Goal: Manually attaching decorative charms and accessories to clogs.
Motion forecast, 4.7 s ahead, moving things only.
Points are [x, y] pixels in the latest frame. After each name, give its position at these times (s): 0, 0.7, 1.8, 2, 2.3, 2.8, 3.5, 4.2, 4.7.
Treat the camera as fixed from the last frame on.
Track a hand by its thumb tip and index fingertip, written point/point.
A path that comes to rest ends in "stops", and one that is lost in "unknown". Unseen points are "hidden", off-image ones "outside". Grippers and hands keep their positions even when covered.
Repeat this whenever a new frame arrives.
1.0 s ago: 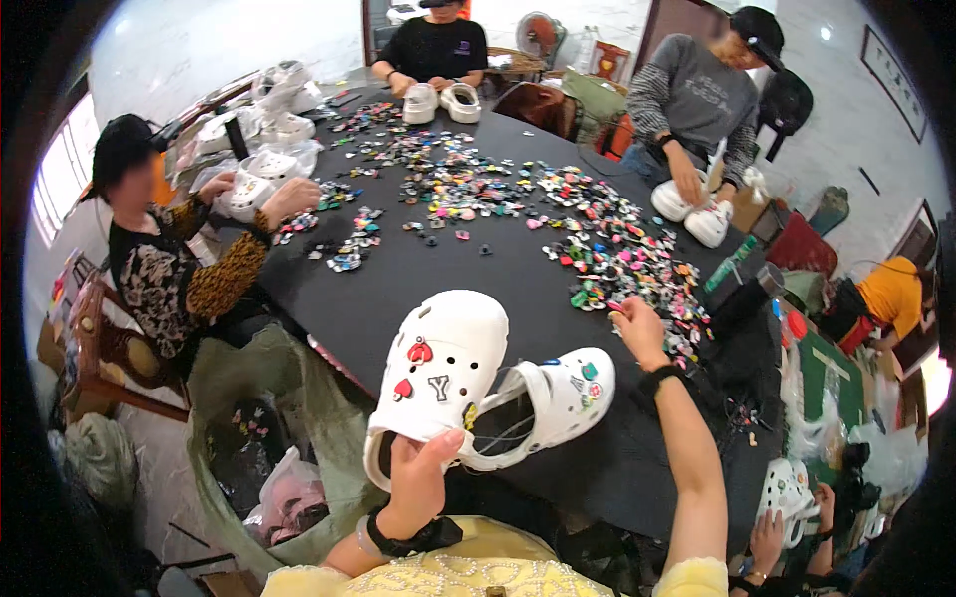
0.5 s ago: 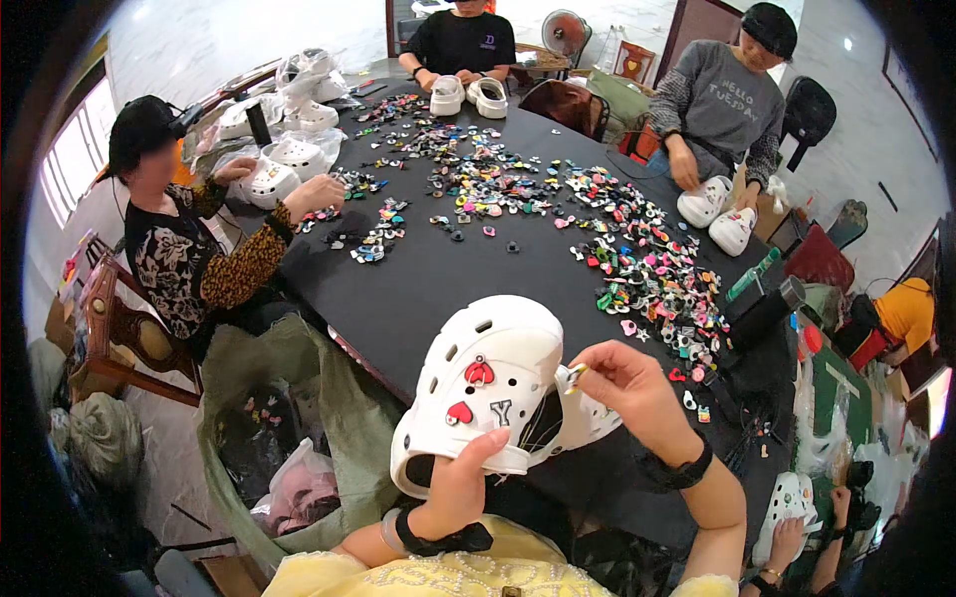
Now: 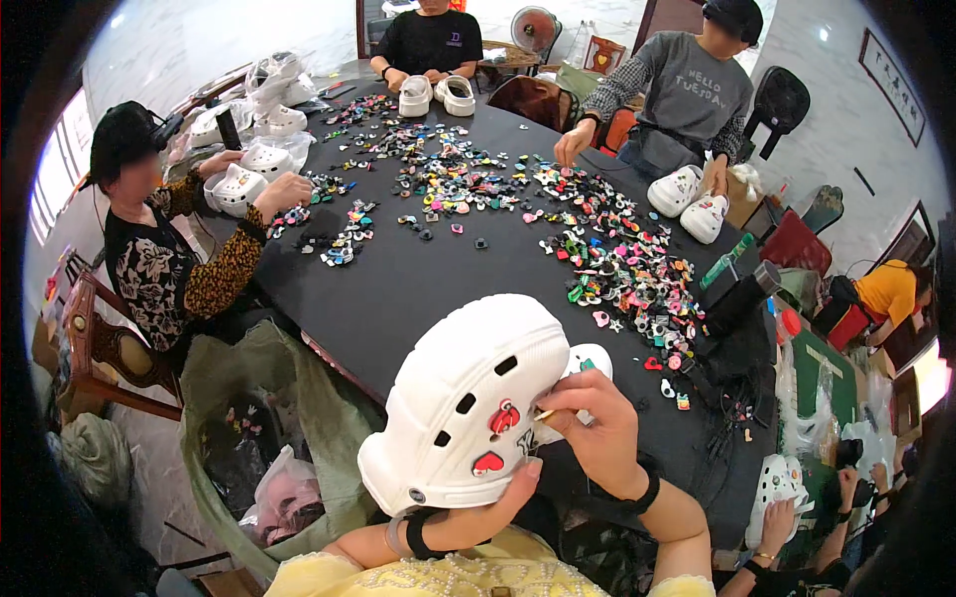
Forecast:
white clog with red heart charms: [466, 400] [481, 416] [466, 438] [448, 412] [452, 323] [475, 317] [524, 363] [515, 378] [516, 390]
white clog with teal charm: [583, 373] [583, 373] [583, 373] [583, 373] [583, 373] [583, 373] [593, 411] [584, 408] [594, 399]
small yellow charm: [544, 415] [556, 441] hidden hidden [464, 305] [498, 286] [551, 322] [533, 334] [543, 351]
left hand: [535, 472]/[524, 441] [516, 496]/[532, 478] [479, 463]/[458, 418] [475, 450]/[448, 403] [427, 320]/[442, 299] [446, 349]/[448, 334] [541, 432]/[541, 400] [500, 429]/[470, 372] [505, 480]/[491, 419]
right hand: [543, 416]/[542, 401] [565, 447]/[571, 446] [539, 449]/[510, 369] [510, 410]/[489, 330] [634, 307]/[625, 283] [605, 426]/[595, 420] [563, 468]/[585, 422] [544, 450]/[581, 413] [547, 419]/[572, 405]

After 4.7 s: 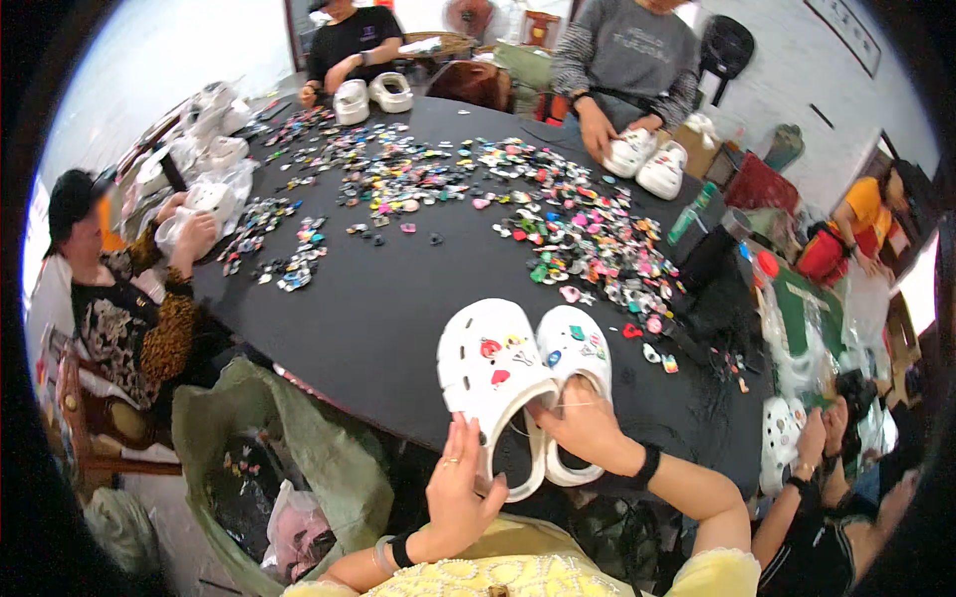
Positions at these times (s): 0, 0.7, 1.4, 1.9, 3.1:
white clog with red heart charms: [493, 385] [785, 339] [815, 338] stops
white clog with teal charm: [575, 381] [749, 407] [821, 373] stops
left hand: [500, 478]/[473, 420] [478, 399]/[466, 374] stops
right hand: [532, 408]/[555, 388] [802, 372]/[791, 366] [730, 346]/[755, 346] [733, 344]/[758, 345] [587, 450]/[594, 408]

